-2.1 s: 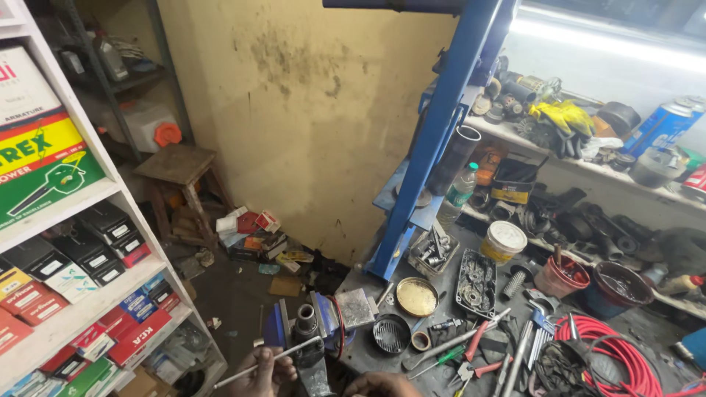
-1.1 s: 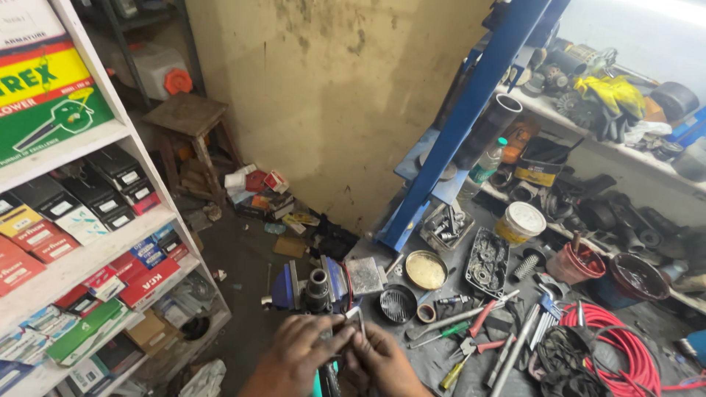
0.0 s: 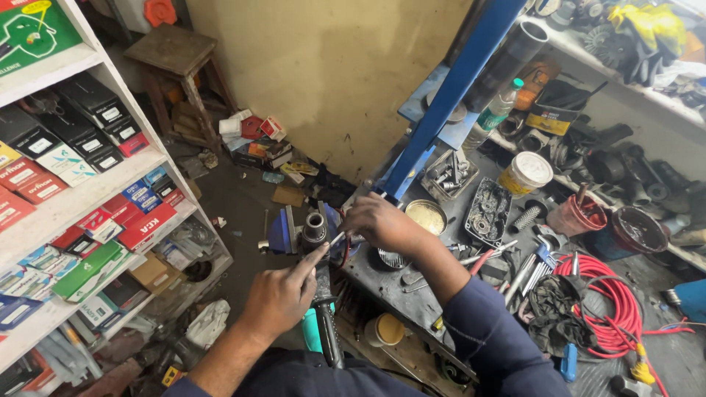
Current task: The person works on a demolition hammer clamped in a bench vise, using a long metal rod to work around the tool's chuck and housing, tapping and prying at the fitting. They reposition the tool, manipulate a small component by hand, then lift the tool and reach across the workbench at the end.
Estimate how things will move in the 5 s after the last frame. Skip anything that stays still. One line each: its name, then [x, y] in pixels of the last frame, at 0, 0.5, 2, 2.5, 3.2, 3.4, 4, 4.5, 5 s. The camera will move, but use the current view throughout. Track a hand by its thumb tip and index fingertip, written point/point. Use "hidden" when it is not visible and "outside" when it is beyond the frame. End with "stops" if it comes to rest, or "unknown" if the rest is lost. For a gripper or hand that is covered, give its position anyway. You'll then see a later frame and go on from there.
long L-shaped steel hex key: [341, 235] [330, 206] [336, 301] [259, 267] [337, 332] [339, 313] [337, 213] [330, 205] [330, 206]
left hand: [314, 275]/[324, 240] [309, 268]/[321, 237] [344, 310]/[340, 288] [258, 264]/[271, 264] [324, 313]/[334, 303] [312, 312]/[334, 295] [317, 267]/[324, 248] [307, 254]/[320, 239] [307, 248]/[321, 240]
right hand: [357, 238]/[344, 234] [338, 226]/[328, 223] [388, 261]/[389, 249] [365, 295]/[366, 289] [340, 310]/[324, 310] [348, 324]/[344, 318] [347, 204]/[337, 201] [341, 198]/[329, 195] [339, 197]/[330, 195]

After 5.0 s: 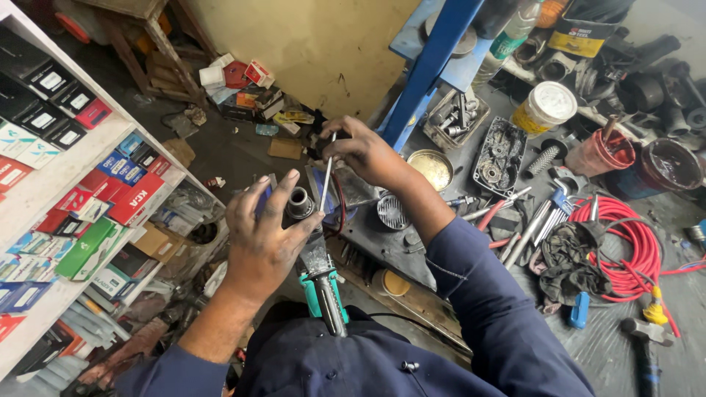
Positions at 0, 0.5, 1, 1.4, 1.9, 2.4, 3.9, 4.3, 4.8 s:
long L-shaped steel hex key: [328, 173] [318, 178] [329, 182] [365, 244] [280, 257] [256, 249] [332, 180] stops
left hand: [306, 225]/[320, 216] [309, 229]/[317, 225] [314, 230]/[315, 224] [348, 277]/[367, 243] [287, 273]/[292, 261] [244, 249]/[261, 246] [316, 234]/[291, 204] [315, 232]/[316, 194] [313, 232]/[323, 188]
right hand: [338, 160]/[327, 159] [327, 162]/[313, 159] [345, 171]/[332, 161] [381, 267]/[394, 263] [392, 281]/[390, 284] [351, 295]/[344, 296] [341, 135]/[336, 129] [338, 131]/[333, 124] [344, 138]/[341, 130]

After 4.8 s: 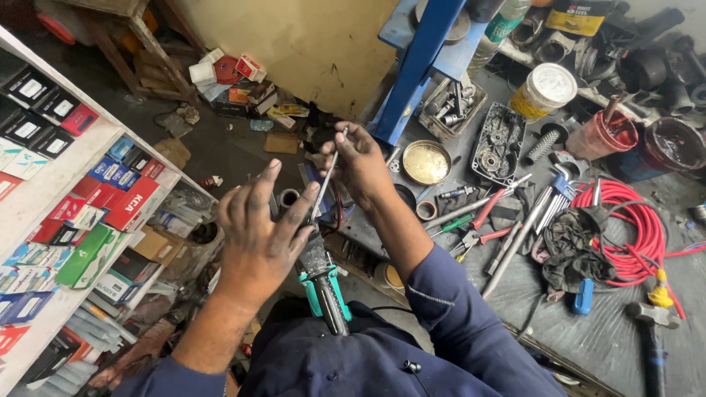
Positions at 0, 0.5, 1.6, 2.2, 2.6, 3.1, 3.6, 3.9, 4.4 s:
long L-shaped steel hex key: [329, 174] [363, 194] [377, 237] [258, 247] [256, 249] [254, 251] [255, 251] [254, 252] [353, 254]
left hand: [308, 230]/[315, 185] [306, 227]/[338, 192] [373, 267]/[398, 236] [228, 261]/[236, 252] [240, 255]/[252, 248] [241, 256]/[248, 260] [242, 257]/[246, 262] [238, 261]/[241, 264] [323, 308]/[353, 289]
right hand: [337, 130]/[334, 122] [390, 170]/[394, 165] [434, 275]/[412, 240] [447, 246]/[433, 239] [412, 243]/[403, 240] [359, 269]/[350, 275] [338, 289]/[330, 292] [333, 290]/[326, 290] [353, 245]/[342, 257]

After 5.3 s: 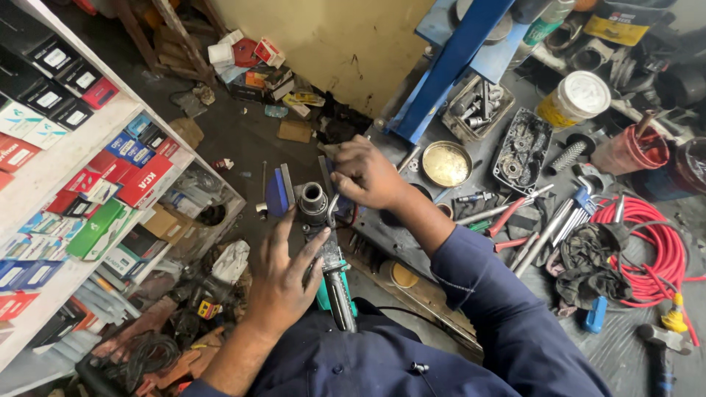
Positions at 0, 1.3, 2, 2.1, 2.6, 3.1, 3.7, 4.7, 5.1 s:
long L-shaped steel hex key: [334, 202] [334, 206] [345, 281] [327, 283] [268, 240] [299, 266] [367, 204] [341, 188] [335, 192]
left hand: [319, 266]/[327, 227] [328, 266]/[323, 225] [294, 276]/[299, 253] [251, 265]/[268, 242] [178, 256]/[214, 240] [181, 254]/[228, 244] [320, 268]/[314, 231] [341, 269]/[328, 225] [340, 267]/[324, 227]
right hand: [336, 182]/[347, 181] [337, 183]/[348, 176] [345, 288]/[347, 296] [324, 287]/[321, 296] [261, 241]/[257, 239] [266, 277]/[259, 266] [372, 210]/[381, 202] [346, 200]/[350, 176] [330, 185]/[349, 172]

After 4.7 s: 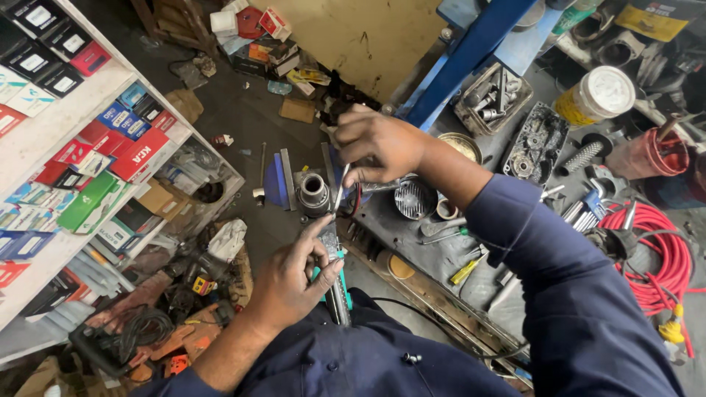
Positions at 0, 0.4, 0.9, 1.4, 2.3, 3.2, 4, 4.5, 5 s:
long L-shaped steel hex key: [344, 179] [337, 183] [340, 187] [377, 236] [267, 229] [387, 219] [339, 187] [334, 185] [380, 220]
left hand: [340, 263]/[329, 217] [339, 261]/[325, 218] [334, 259]/[318, 220] [372, 269]/[400, 238] [258, 224]/[276, 224] [312, 265]/[318, 231] [327, 260]/[323, 213] [328, 258]/[326, 215] [341, 270]/[355, 235]
right hand: [349, 191]/[355, 166] [333, 175]/[354, 161] [336, 172]/[352, 162] [456, 271]/[451, 270] [372, 283]/[371, 276] [390, 231]/[385, 221] [341, 166]/[351, 163] [329, 164]/[349, 154] [404, 233]/[414, 192]

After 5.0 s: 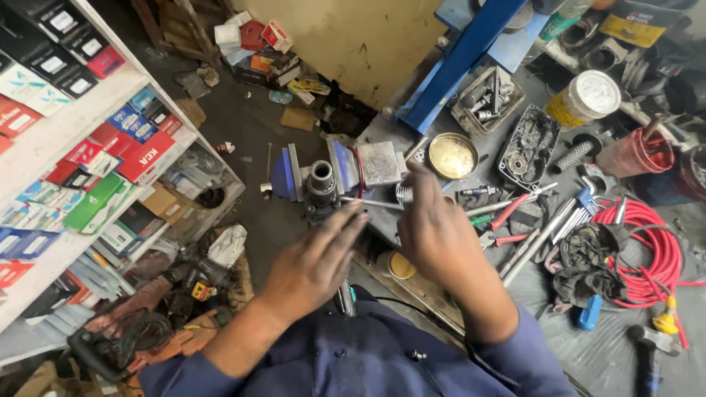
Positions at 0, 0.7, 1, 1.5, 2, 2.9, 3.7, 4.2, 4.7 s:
long L-shaped steel hex key: [382, 205] [286, 223] [272, 218] [378, 271] [368, 180] [342, 182] [339, 184] [339, 187] [384, 222]
left hand: [345, 253]/[360, 216] [286, 226]/[291, 221] [269, 219]/[279, 216] [341, 282]/[361, 257] [328, 251]/[321, 204] [337, 246]/[332, 202] [330, 243]/[323, 204] [333, 241]/[331, 200] [377, 252]/[404, 221]
right hand: [405, 217]/[414, 177] [409, 228]/[406, 216] [388, 250]/[383, 241] [386, 239]/[348, 251] [376, 163]/[392, 171] [346, 159]/[363, 156] [339, 163]/[356, 156] [338, 163]/[356, 157] [417, 237]/[430, 190]

